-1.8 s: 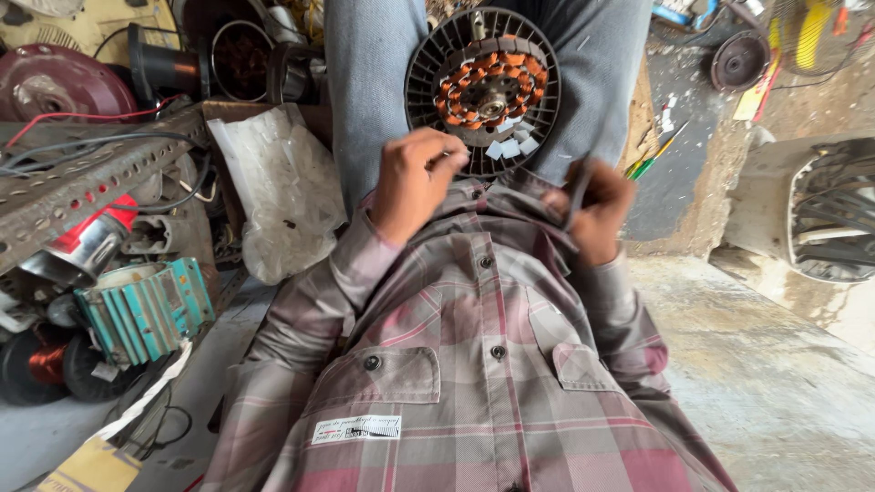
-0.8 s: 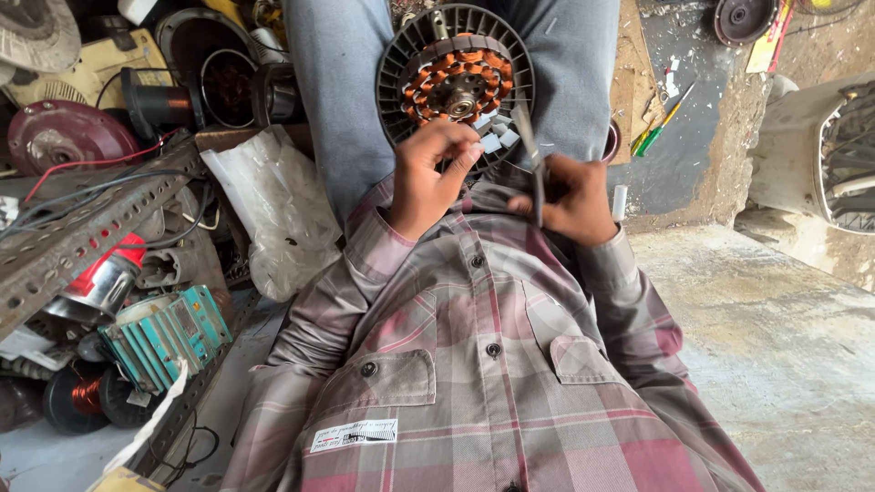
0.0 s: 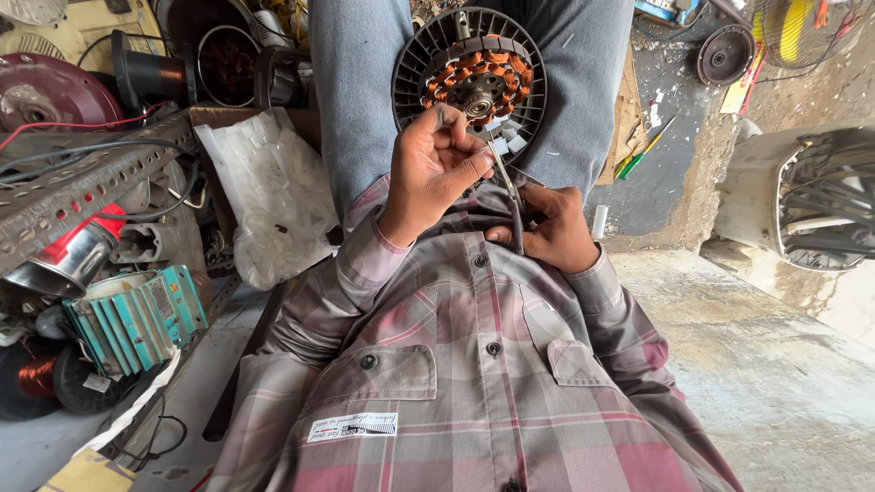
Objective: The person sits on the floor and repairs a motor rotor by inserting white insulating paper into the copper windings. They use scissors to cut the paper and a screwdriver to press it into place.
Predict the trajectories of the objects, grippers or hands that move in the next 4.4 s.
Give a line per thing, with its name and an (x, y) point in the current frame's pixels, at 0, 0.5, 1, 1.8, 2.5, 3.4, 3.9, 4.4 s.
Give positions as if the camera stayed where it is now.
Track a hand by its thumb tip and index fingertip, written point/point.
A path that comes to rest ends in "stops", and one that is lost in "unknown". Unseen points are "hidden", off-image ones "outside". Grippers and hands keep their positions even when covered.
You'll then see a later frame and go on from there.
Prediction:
metal scissors: (510, 191) (515, 187) (525, 183) (512, 188) (513, 183) (514, 187) (504, 188) (573, 154)
small white insulating paper piece: (487, 150) (490, 153) (500, 147) (496, 135) (494, 137) (496, 166) (492, 151) (428, 152)
left hand: (489, 152)/(463, 142) (491, 157)/(463, 145) (495, 156)/(494, 149) (493, 148)/(482, 141) (491, 145)/(481, 140) (487, 166)/(477, 157) (489, 160)/(476, 153) (429, 154)/(418, 141)
right hand: (489, 238)/(508, 209) (491, 233)/(516, 209) (494, 222)/(531, 213) (482, 231)/(500, 201) (484, 221)/(511, 205) (499, 240)/(510, 228) (487, 243)/(505, 224) (536, 194)/(561, 190)

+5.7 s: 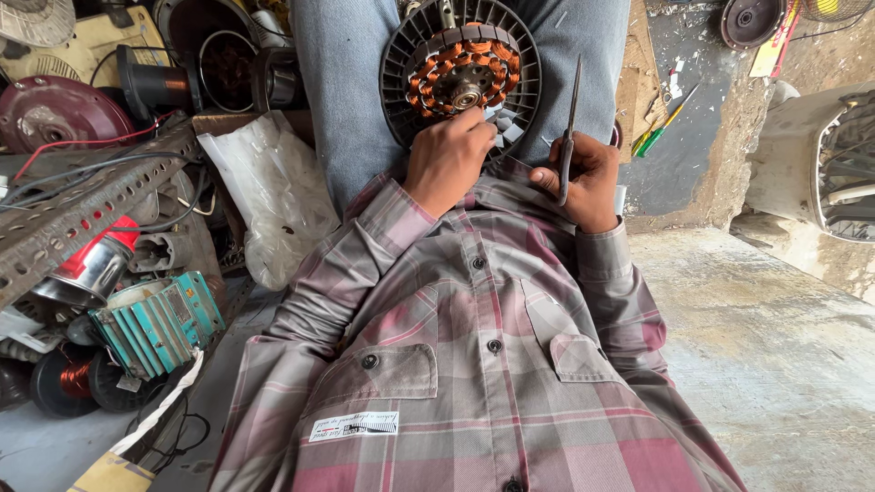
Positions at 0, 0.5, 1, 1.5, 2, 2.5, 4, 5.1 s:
metal scissors: (569, 134) (520, 164) (508, 179) (496, 181) (494, 183) (495, 181) (510, 188) (494, 192)
small white insulating paper piece: (494, 124) (441, 143) (424, 130) (456, 137) (466, 137) (469, 139) (479, 148) (475, 172)
left hand: (493, 139)/(488, 135) (448, 150)/(438, 136) (424, 131)/(420, 120) (453, 142)/(451, 130) (463, 144)/(462, 144) (465, 144)/(465, 139) (482, 146)/(455, 139) (471, 169)/(443, 147)
right hand: (531, 176)/(555, 165) (502, 206)/(523, 177) (483, 223)/(508, 197) (472, 233)/(491, 195) (471, 237)/(492, 208) (467, 234)/(497, 205) (483, 236)/(506, 203) (481, 241)/(511, 224)

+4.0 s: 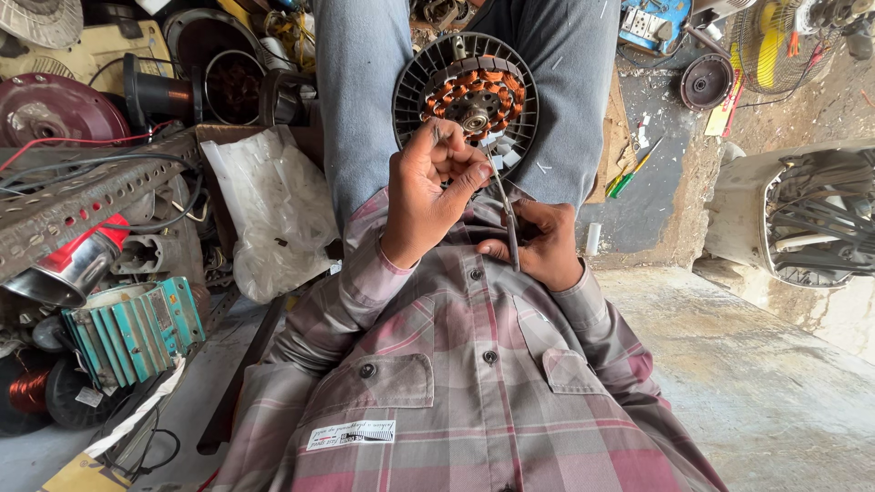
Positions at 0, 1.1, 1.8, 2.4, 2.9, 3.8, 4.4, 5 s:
metal scissors: (507, 208) (490, 212) (493, 213) (502, 215) (504, 214) (501, 212) (502, 211) (558, 168)
small white insulating paper piece: (487, 164) (478, 188) (477, 174) (487, 191) (489, 190) (482, 176) (485, 182) (419, 152)
left hand: (489, 162)/(464, 154) (474, 185)/(449, 164) (473, 170)/(446, 161) (483, 189)/(458, 160) (488, 188)/(459, 160) (479, 172)/(448, 154) (483, 178)/(457, 157) (408, 149)/(414, 143)
right hand: (480, 251)/(502, 223) (477, 257)/(505, 244) (478, 265)/(503, 241) (489, 263)/(514, 245) (489, 267)/(512, 241) (487, 262)/(508, 241) (487, 259)/(515, 242) (527, 203)/(549, 198)

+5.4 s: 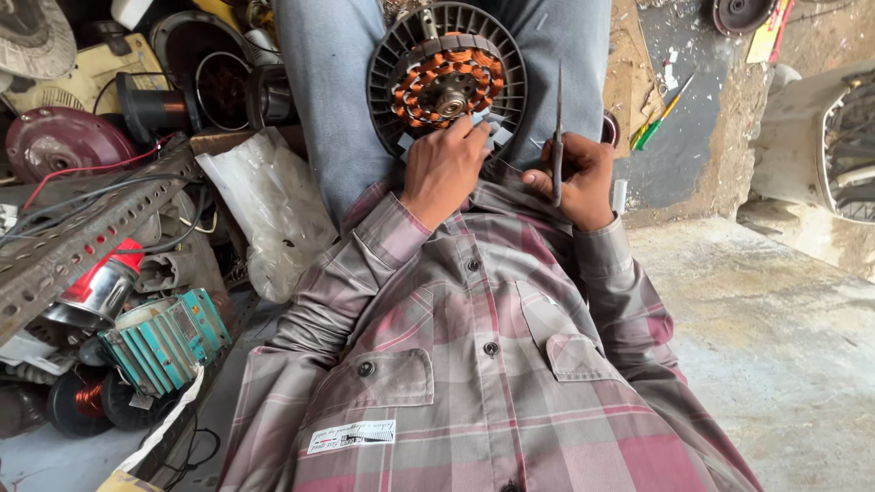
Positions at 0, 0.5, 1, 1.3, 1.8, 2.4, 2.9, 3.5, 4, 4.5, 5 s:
metal scissors: (558, 137) (511, 180) (494, 181) (494, 183) (499, 183) (495, 184) (499, 182) (504, 184) (495, 179) (495, 179) (559, 137)
small white insulating paper piece: (481, 120) (470, 135) (468, 142) (471, 143) (471, 142) (466, 134) (482, 146) (467, 126) (467, 136) (471, 140) (424, 150)
left hand: (490, 151)/(486, 128) (461, 141)/(465, 136) (465, 149)/(465, 140) (467, 148)/(465, 137) (469, 145)/(467, 138) (465, 144)/(463, 128) (479, 151)/(478, 144) (461, 140)/(465, 124) (464, 139)/(453, 126) (467, 143)/(446, 137) (427, 153)/(421, 137)
right hand: (522, 177)/(547, 165) (493, 221)/(528, 198) (468, 227)/(487, 196) (467, 228)/(488, 198) (472, 228)/(504, 206) (466, 233)/(501, 214) (476, 232)/(500, 216) (480, 231)/(508, 207) (468, 225)/(501, 208) (469, 224)/(504, 208) (521, 176)/(551, 168)

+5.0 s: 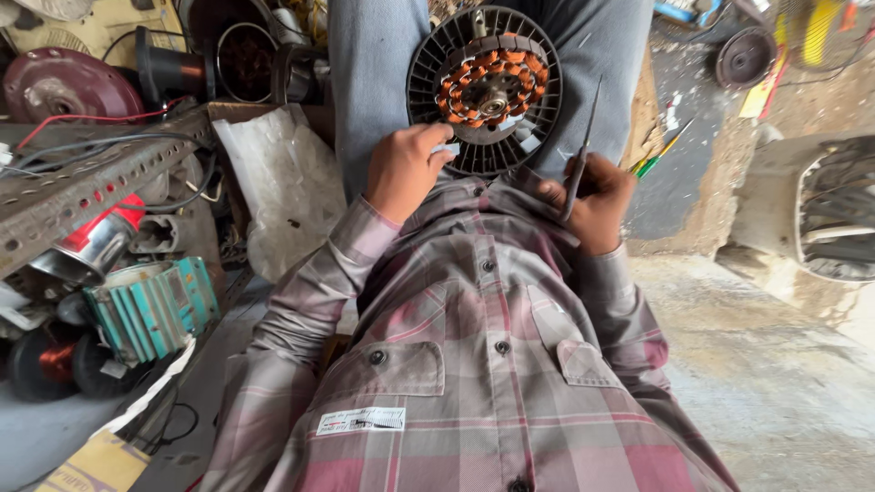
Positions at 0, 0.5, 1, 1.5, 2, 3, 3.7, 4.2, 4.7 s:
metal scissors: (582, 153) (595, 149) (589, 148) (519, 186) (516, 179) (524, 176) (525, 184) stops
small white insulating paper piece: hidden hidden hidden (491, 135) (496, 125) (509, 132) (500, 133) (504, 143) (507, 146)
left hand: (452, 151)/(448, 134) (527, 149)/(536, 134) (521, 140)/(535, 124) (488, 138)/(486, 125) (487, 131)/(485, 131) (508, 137)/(504, 132) (500, 135)/(500, 100) (504, 143)/(484, 109) (505, 146)/(490, 109)
right hand: (541, 185)/(569, 182) (548, 172)/(571, 174) (544, 172)/(569, 172) (495, 218)/(525, 202) (485, 213)/(514, 197) (492, 214)/(530, 206) (495, 222)/(523, 204) stops

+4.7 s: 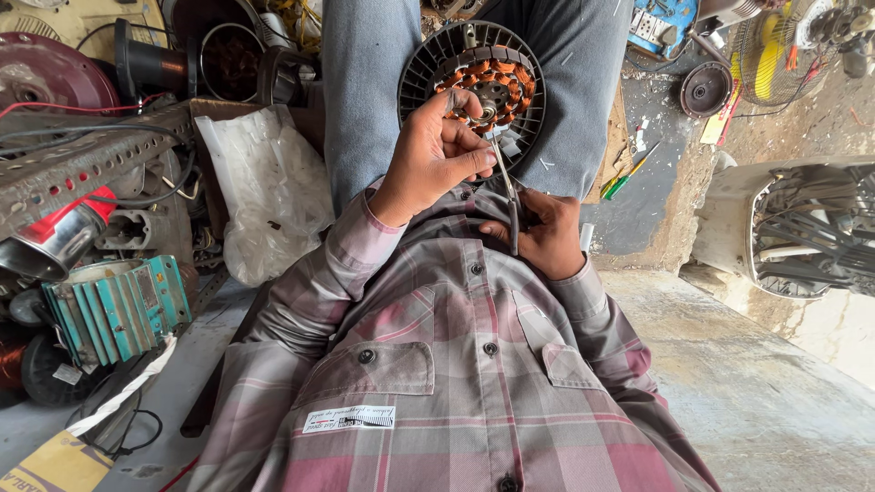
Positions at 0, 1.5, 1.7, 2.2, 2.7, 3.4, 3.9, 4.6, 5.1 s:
metal scissors: (510, 193) (507, 201) (507, 198) (501, 194) (501, 203) (505, 199) (573, 164) (570, 165) (501, 199)
small white insulating paper piece: (494, 153) (492, 161) (494, 172) (494, 179) (485, 165) (491, 169) (428, 138) hidden hidden
small white insulating paper piece: hidden hidden hidden hidden hidden hidden hidden (503, 141) (480, 148)
left hand: (492, 153)/(478, 117) (486, 160)/(465, 120) (490, 171)/(471, 128) (488, 179)/(477, 141) (482, 165)/(460, 132) (486, 169)/(461, 133) (425, 133)/(424, 124) (501, 152)/(500, 145) (480, 145)/(482, 151)
right hand: (482, 228)/(513, 213) (483, 244)/(506, 228) (482, 242)/(509, 228) (480, 233)/(503, 221) (481, 247)/(516, 233) (485, 240)/(520, 229) (535, 193)/(555, 192) (530, 190)/(550, 186) (479, 236)/(506, 219)

